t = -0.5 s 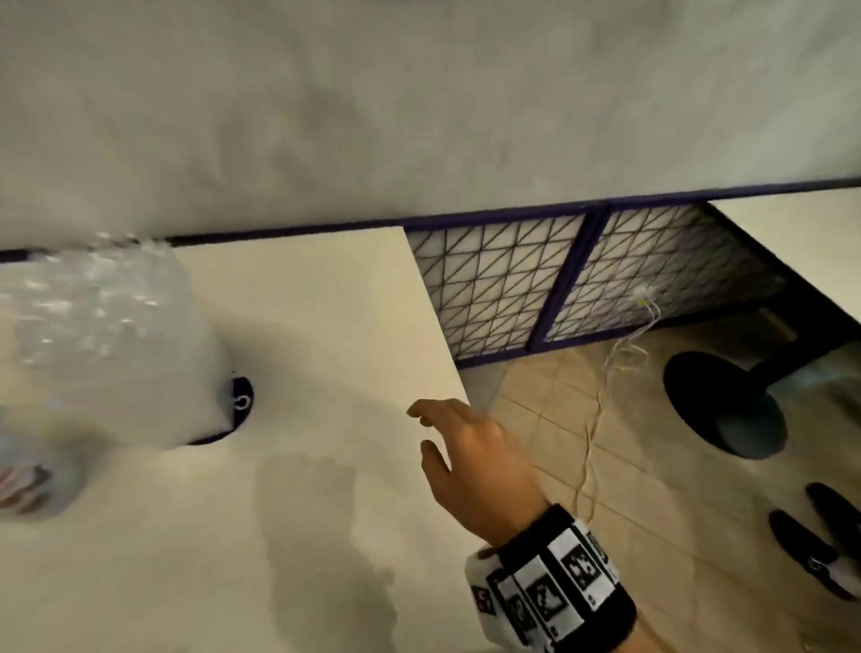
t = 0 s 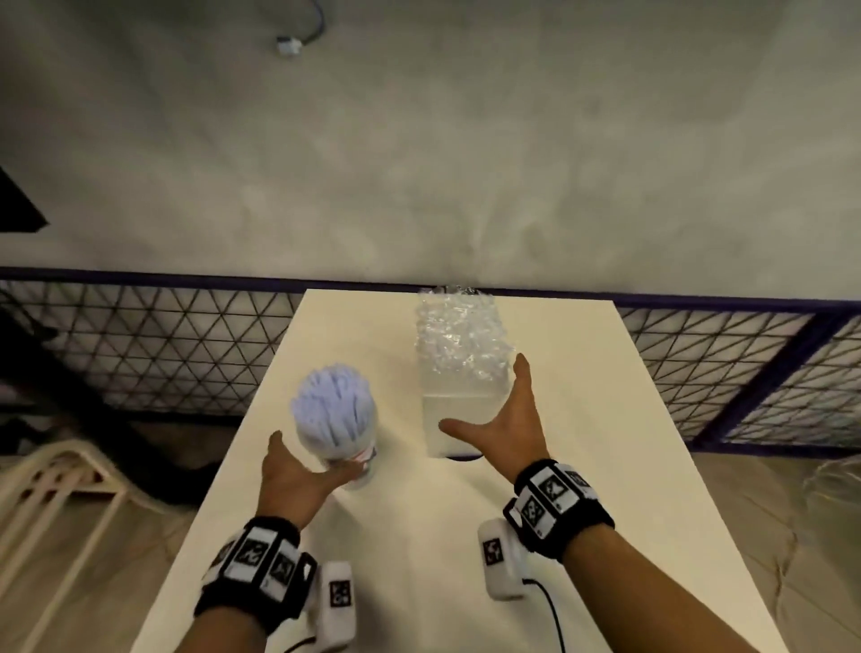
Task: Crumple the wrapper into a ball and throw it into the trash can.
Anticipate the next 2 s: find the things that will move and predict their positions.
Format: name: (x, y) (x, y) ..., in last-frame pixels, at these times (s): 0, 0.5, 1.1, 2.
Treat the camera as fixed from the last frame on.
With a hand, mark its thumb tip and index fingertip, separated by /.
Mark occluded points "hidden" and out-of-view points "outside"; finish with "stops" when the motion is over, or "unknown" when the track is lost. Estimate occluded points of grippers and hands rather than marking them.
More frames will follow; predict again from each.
cup of pale blue wrapped straws: (338, 424) (365, 400) (454, 332) (467, 315)
translucent container of clear wrapped straws: (463, 374) (468, 365) (541, 308) (552, 292)
left hand: (369, 469)/(291, 433) (383, 436)/(335, 383) (478, 349)/(441, 306) (490, 328)/(456, 288)
right hand: (444, 428)/(512, 354) (456, 401)/(513, 359) (532, 337)/(577, 298) (544, 314)/(589, 283)

